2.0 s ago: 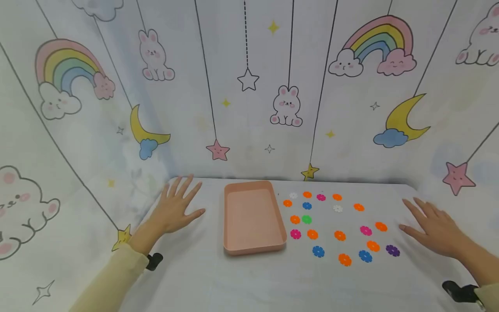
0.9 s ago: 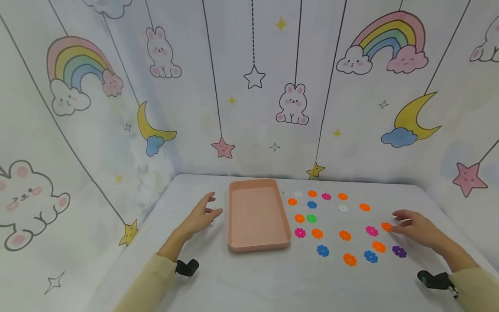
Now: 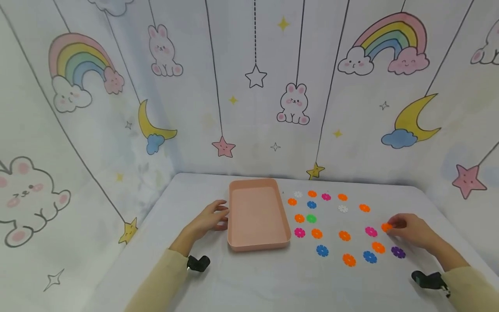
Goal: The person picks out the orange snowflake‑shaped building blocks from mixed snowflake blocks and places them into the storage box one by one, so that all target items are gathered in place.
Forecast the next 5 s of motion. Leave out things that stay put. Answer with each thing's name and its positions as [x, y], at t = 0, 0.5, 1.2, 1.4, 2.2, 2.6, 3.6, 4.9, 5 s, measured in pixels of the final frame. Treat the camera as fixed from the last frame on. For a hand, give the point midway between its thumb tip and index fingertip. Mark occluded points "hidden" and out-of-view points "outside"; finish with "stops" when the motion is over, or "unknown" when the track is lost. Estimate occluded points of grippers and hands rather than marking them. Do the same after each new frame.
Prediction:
orange snowflake block: [387, 227] [384, 229] [355, 220] [345, 217] [307, 210] [288, 214] [246, 230] [237, 235] [237, 235]
right hand: [391, 229] [390, 228] [359, 220] [348, 217] [311, 210] [292, 213] [249, 229] [248, 230] [254, 228]

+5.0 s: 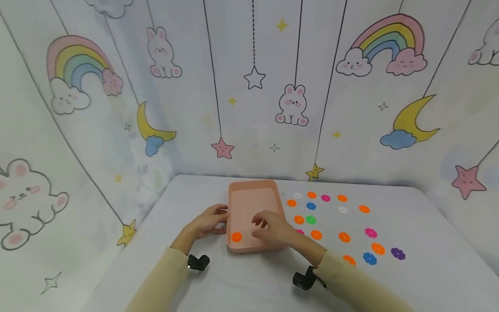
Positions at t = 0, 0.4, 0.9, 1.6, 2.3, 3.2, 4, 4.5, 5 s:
orange snowflake block: [363, 209] [363, 209] [363, 209] [363, 209] [364, 208] [364, 208] [346, 207] [326, 208] [303, 213]
right hand: [254, 230] [282, 224] [331, 209] [371, 206] [369, 211] [370, 208] [351, 206] [330, 207] [307, 213]

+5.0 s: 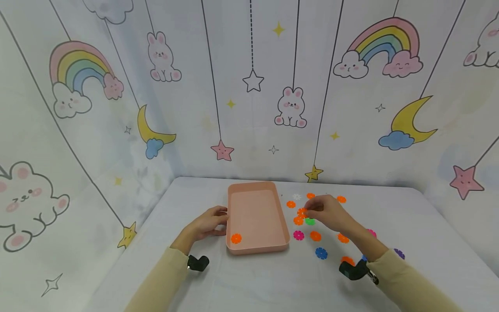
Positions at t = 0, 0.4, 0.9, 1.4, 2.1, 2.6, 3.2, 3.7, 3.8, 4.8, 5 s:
orange snowflake block: [302, 213] [286, 220] [272, 225] [262, 231] [251, 234] stops
right hand: [306, 213] [290, 219] [275, 224] [265, 230] [254, 232] [252, 230] [253, 229] [273, 226] [277, 225] [345, 196] [348, 199]

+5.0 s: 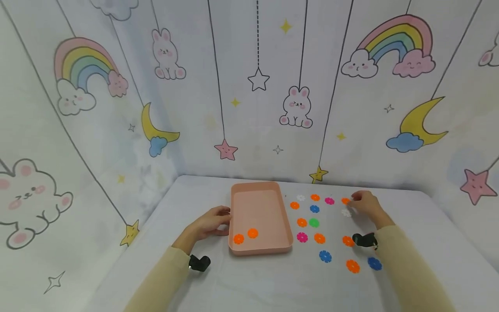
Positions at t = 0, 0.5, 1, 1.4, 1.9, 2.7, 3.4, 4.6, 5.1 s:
orange snowflake block: [345, 201] [346, 201] [348, 202] [348, 200] [338, 200] [301, 211] [272, 220] [256, 220] [256, 220]
right hand: [354, 202] [351, 203] [357, 203] [356, 200] [343, 199] [306, 210] [276, 219] [261, 219] [260, 220]

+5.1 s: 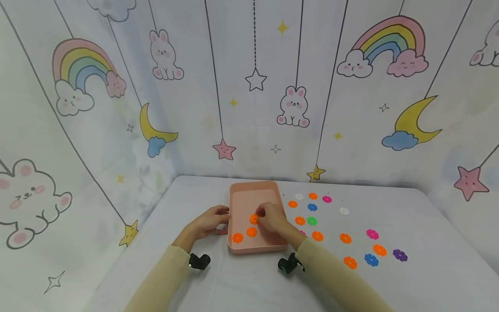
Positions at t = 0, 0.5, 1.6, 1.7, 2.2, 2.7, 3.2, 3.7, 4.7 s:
orange snowflake block: [313, 196] [313, 196] [313, 196] [313, 196] [313, 195] [314, 195] [313, 195] [299, 198] [266, 221]
right hand: [258, 218] [267, 216] [317, 193] [317, 195] [316, 197] [318, 195] [316, 193] [303, 196] [269, 219]

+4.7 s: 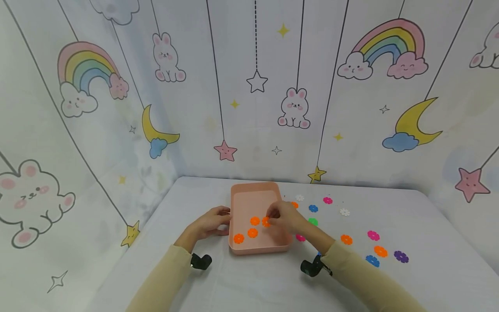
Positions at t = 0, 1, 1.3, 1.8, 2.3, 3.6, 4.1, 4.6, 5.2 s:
orange snowflake block: [346, 240] [346, 240] [346, 240] [346, 240] [346, 240] [347, 239] [336, 233] [295, 217] [259, 214]
right hand: [269, 220] [267, 226] [270, 223] [306, 221] [343, 233] [350, 241] [339, 232] [300, 216] [262, 213]

